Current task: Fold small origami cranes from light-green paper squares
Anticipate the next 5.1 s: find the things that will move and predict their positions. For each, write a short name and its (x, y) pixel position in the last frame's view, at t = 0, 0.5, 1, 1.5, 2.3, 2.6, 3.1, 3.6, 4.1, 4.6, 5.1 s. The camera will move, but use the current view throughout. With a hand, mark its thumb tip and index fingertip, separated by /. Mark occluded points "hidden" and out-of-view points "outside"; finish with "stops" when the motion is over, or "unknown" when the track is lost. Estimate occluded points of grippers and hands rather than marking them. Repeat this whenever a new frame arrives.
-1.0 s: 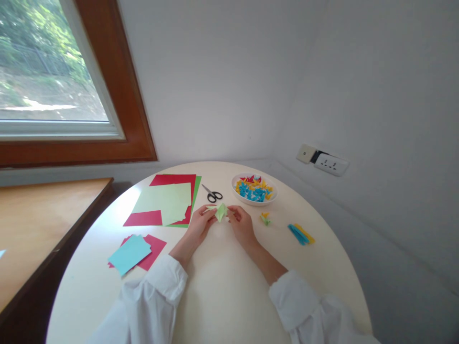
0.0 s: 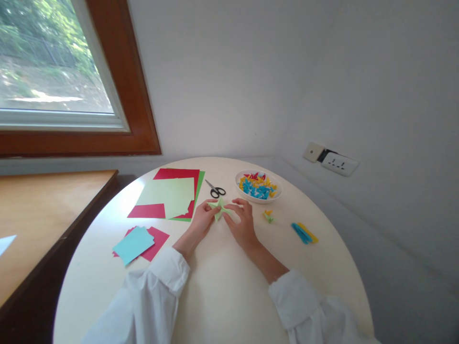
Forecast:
left hand: (223, 207)/(218, 202) (225, 209)/(219, 202) (222, 204)/(220, 202) (219, 202)/(217, 201) (220, 204)/(218, 202) (218, 201)/(215, 201) (217, 200)/(213, 202) (221, 204)/(218, 205) (222, 205)/(220, 205) (220, 203)/(219, 205) (220, 202)/(219, 206)
right hand: (225, 212)/(224, 207) (222, 216)/(220, 202) (222, 216)/(222, 200) (222, 216)/(224, 198) (227, 210)/(230, 200) (227, 208)/(228, 200) (229, 209)/(225, 203) (231, 206)/(228, 206) (229, 207)/(230, 206) (230, 207)/(232, 203) (233, 205)/(230, 202)

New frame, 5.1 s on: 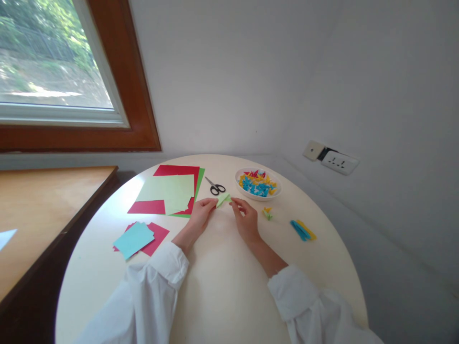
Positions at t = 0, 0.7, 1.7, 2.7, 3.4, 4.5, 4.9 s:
left hand: (220, 199)/(218, 203) (221, 201)/(217, 200) (220, 202)/(218, 202) (220, 202)/(218, 201) (219, 200)/(215, 200) (224, 203)/(224, 201) (226, 209)/(226, 201)

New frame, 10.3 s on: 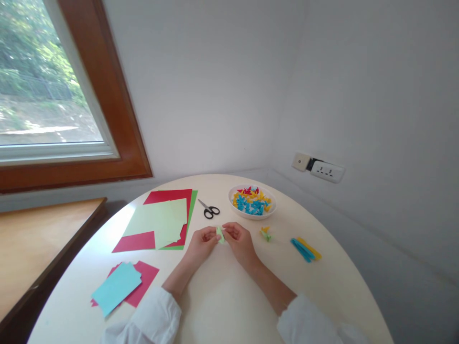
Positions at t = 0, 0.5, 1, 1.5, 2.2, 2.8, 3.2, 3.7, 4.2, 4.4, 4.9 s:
left hand: (226, 238)/(223, 234) (222, 235)/(213, 229) (221, 234)/(217, 230) (220, 233)/(217, 231) (219, 233)/(214, 228) (217, 229)/(216, 228) (217, 230)/(216, 229) (219, 229)/(217, 230) (217, 229)/(216, 231) (215, 228)/(215, 229) (220, 231)/(218, 227)

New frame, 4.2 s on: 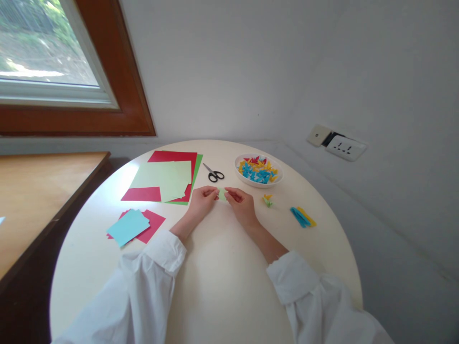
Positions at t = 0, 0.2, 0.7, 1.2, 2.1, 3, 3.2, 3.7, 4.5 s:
left hand: (221, 191)/(220, 192) (220, 189)/(219, 191) (225, 193)/(222, 189) (224, 193)/(221, 191) (226, 196)/(223, 194) (226, 197)/(224, 191) (226, 195)/(223, 186) (229, 196)/(225, 186) (222, 189)/(219, 196)

